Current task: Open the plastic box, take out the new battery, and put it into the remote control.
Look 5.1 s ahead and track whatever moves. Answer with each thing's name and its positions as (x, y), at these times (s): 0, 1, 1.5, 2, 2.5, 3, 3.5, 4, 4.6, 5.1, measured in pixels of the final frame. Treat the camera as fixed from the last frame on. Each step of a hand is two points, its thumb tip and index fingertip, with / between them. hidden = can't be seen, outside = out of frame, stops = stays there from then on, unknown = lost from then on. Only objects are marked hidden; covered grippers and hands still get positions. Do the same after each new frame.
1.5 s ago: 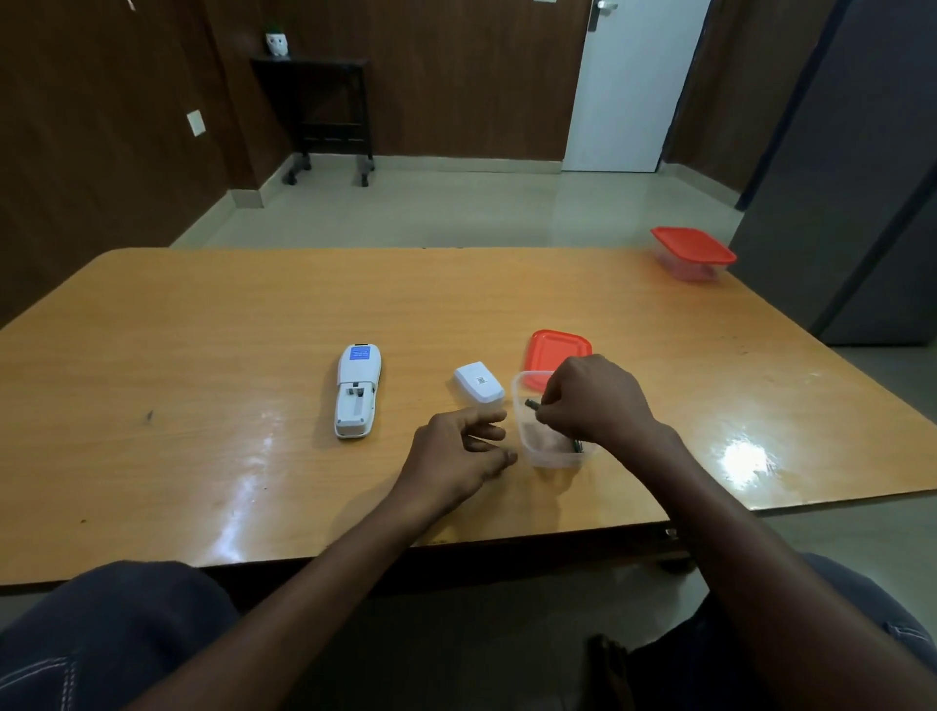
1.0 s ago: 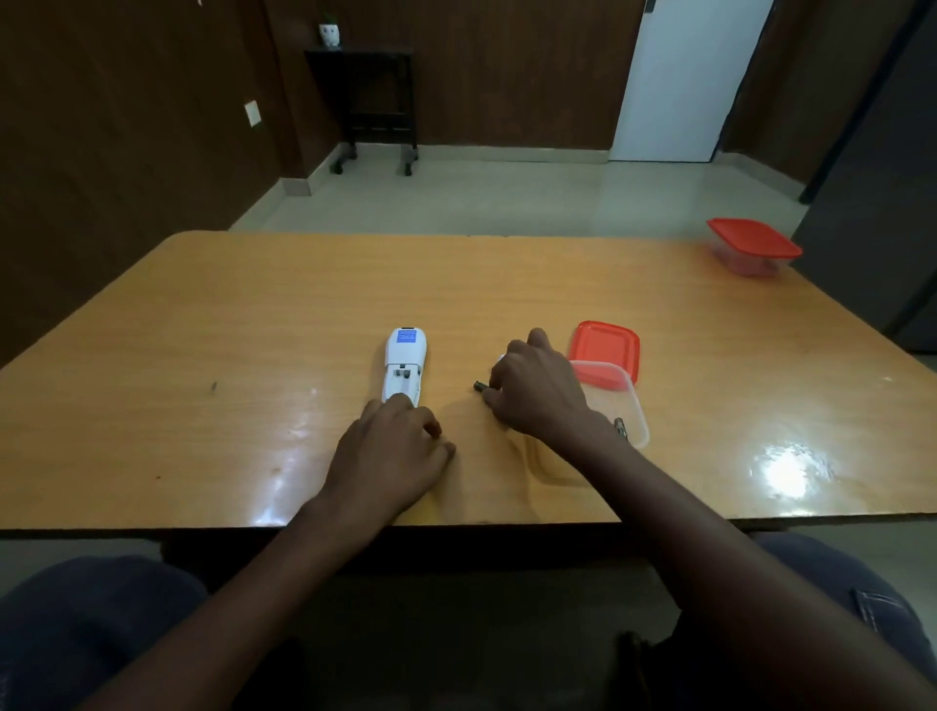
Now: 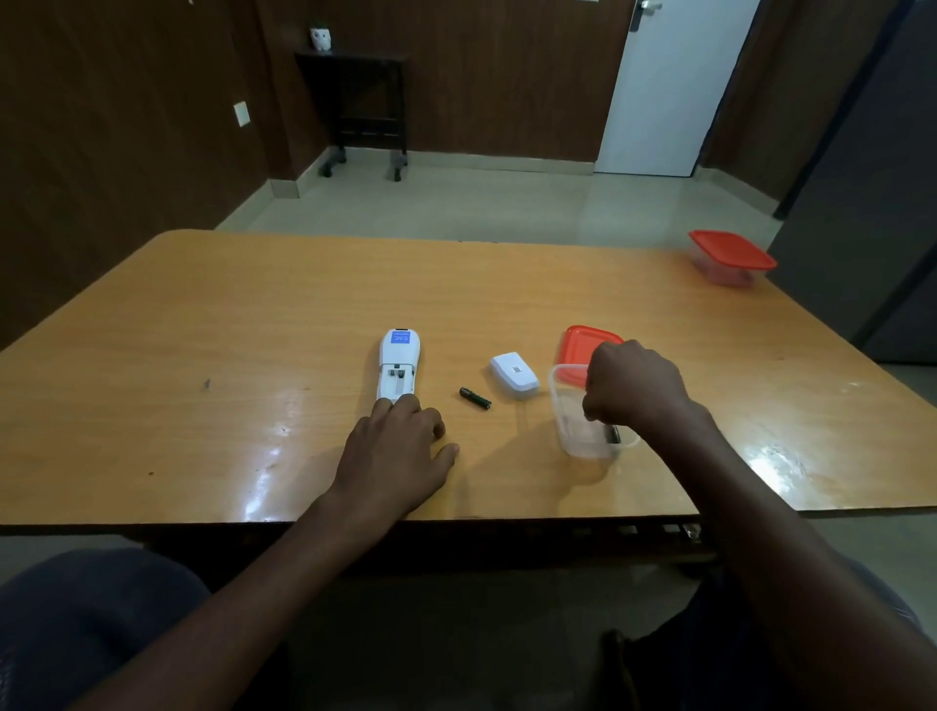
green and black battery: (474, 397) (474, 397) (474, 397) (474, 397) (474, 397) (474, 397) (443, 386) (404, 361) (393, 375) (390, 379)
green and black battery: (612, 432) (495, 377) (408, 367) (389, 381) stops
left hand: (462, 433)/(445, 420) (424, 421)/(413, 401) (387, 397)/(385, 372) (385, 397)/(390, 378) (381, 401)/(390, 381) (384, 398)/(388, 380) (386, 400)/(388, 376) (387, 399)/(383, 371) (380, 402)/(386, 382) (377, 400)/(380, 384)
right hand: (605, 402)/(602, 392) (488, 379)/(493, 368) (401, 395)/(407, 357) (398, 380)/(402, 376) (401, 385)/(395, 377) (444, 357)/(428, 349) (447, 386)/(441, 385) (410, 365)/(399, 357) (408, 359)/(396, 343) (393, 378)/(381, 361)

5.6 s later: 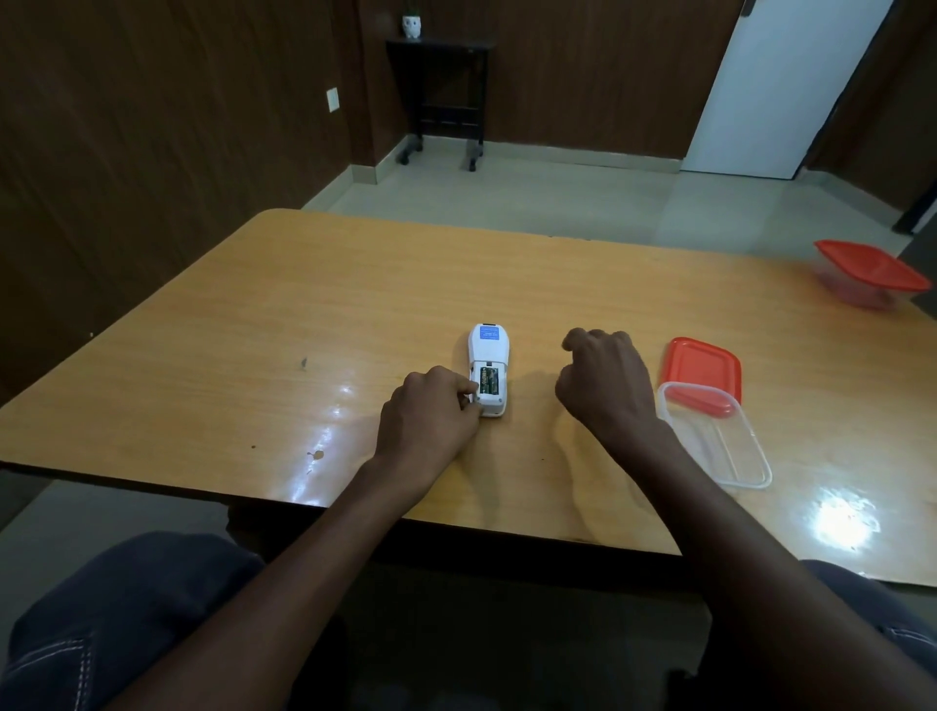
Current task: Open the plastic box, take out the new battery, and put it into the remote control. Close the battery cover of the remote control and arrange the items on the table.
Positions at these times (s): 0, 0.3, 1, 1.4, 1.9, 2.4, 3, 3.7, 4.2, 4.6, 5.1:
white remote control: (489, 369) (488, 369) (479, 363) (474, 360) (491, 345) (574, 351) (576, 358) (544, 341) (502, 371) (504, 367) (565, 318)
white battery cover: (577, 385) (551, 386) (491, 389) (494, 384) (496, 380) (538, 399) (537, 403) (525, 389) hidden hidden hidden
left hand: (475, 399)/(476, 377) (469, 397)/(476, 379) (449, 394)/(464, 376) (484, 370)/(483, 378) (497, 376)/(476, 347) (532, 397)/(529, 345) (533, 393)/(530, 348) (526, 363)/(514, 337) (482, 388)/(469, 358) (479, 380)/(481, 371) (503, 354)/(503, 359)
right hand: (582, 363)/(574, 351) (560, 382)/(565, 355) (479, 397)/(488, 376) (472, 391)/(488, 372) (487, 414)/(494, 359) (518, 454)/(556, 288) (515, 451)/(522, 327) (499, 431)/(500, 331) (495, 431)/(503, 377) (479, 414)/(497, 383) (551, 372)/(568, 354)

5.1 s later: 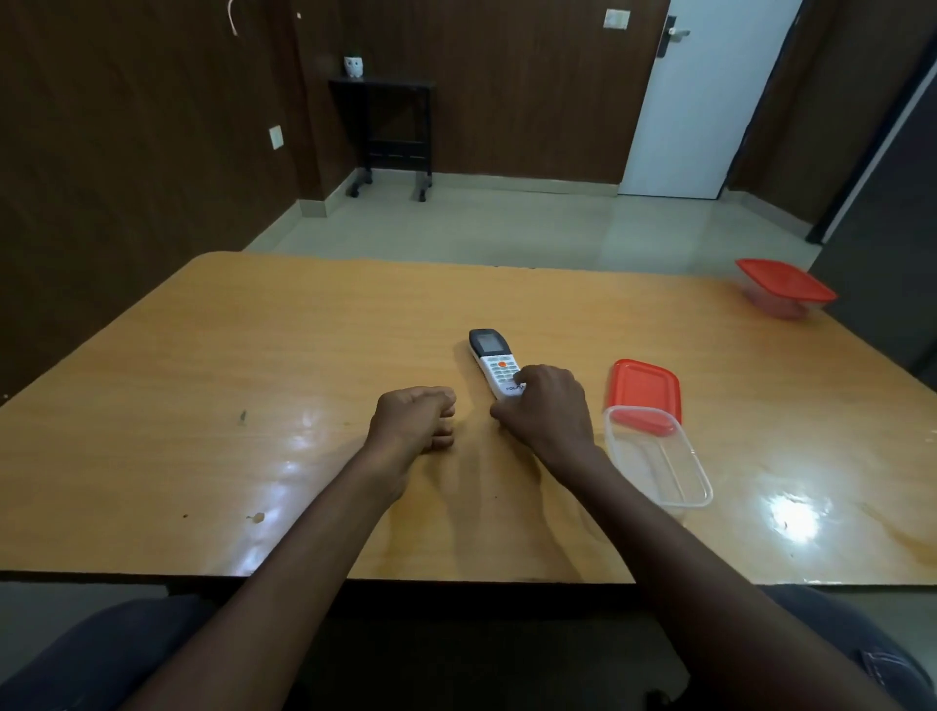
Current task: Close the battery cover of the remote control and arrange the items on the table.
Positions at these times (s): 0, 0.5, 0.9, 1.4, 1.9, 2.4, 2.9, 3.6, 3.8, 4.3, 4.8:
white remote control: (498, 364) (552, 340) stops
clear plastic box: (657, 457) (657, 457) (657, 457) (657, 457) (657, 457) (641, 455) (582, 385) (563, 392) (562, 397) (563, 399) (563, 411)
red plastic lid: (644, 396) (644, 396) (644, 396) (644, 389) (681, 395) (666, 421) (633, 369) (581, 394) (575, 395) (568, 395) (564, 408)
left hand: (452, 392)/(453, 396) (486, 412)/(482, 403) (490, 415)/(482, 401) (519, 425)/(509, 415) (582, 430)/(583, 418) (609, 442)/(610, 427) (586, 402)/(539, 356) (562, 389)/(524, 352) (561, 387)/(523, 359) (549, 395)/(521, 354) (538, 366)/(528, 353)
right hand: (502, 405)/(517, 385) (555, 371)/(568, 362) (553, 360)/(578, 351) (607, 388)/(669, 384) (648, 391)/(705, 381) (637, 445)/(702, 391) (618, 406)/(629, 335) (540, 441)/(576, 356) (541, 444)/(574, 361) (604, 390)/(609, 352) (597, 397)/(600, 385)

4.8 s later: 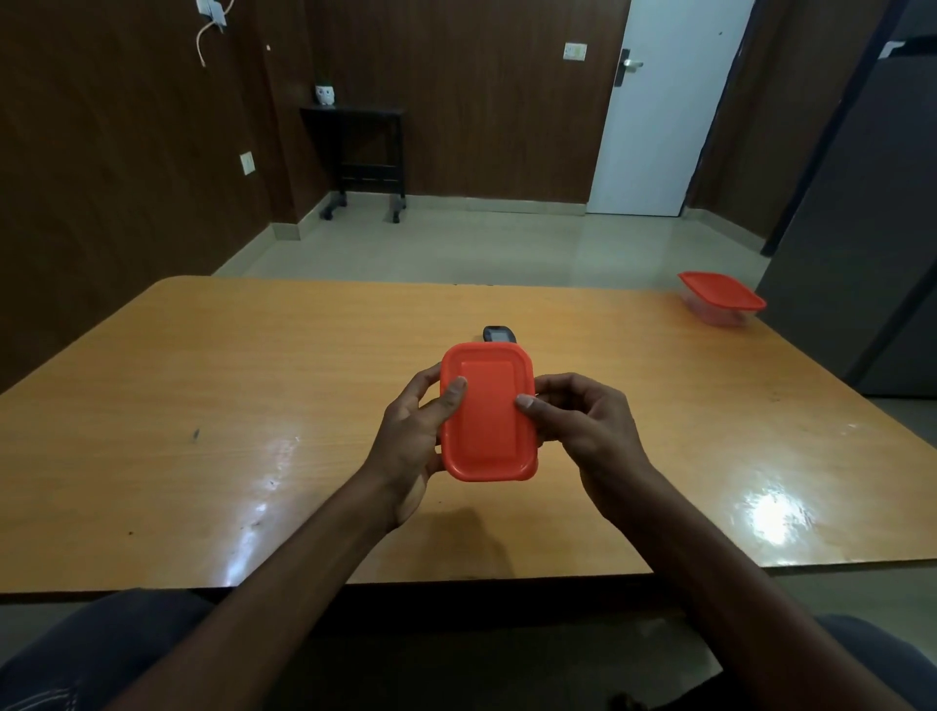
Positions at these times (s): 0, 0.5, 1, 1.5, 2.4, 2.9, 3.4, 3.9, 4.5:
clear plastic box: (488, 415) (487, 445) (442, 417) (463, 379) (392, 423) (117, 486) outside outside outside
red plastic lid: (488, 412) (487, 442) (443, 414) (463, 374) (392, 419) (120, 461) outside outside outside
left hand: (465, 374)/(461, 363) (473, 374)/(484, 364) (400, 354)/(411, 357) (489, 426)/(468, 412) (374, 418)/(363, 411) (5, 473)/(31, 452) outside (3, 382)/(15, 397) (451, 372)/(455, 370)
right hand: (523, 402)/(528, 391) (522, 399)/(526, 390) (478, 441)/(494, 427) (510, 405)/(515, 403) (412, 419)/(423, 417) (107, 473)/(114, 479) outside (138, 428)/(140, 435) (517, 382)/(538, 373)

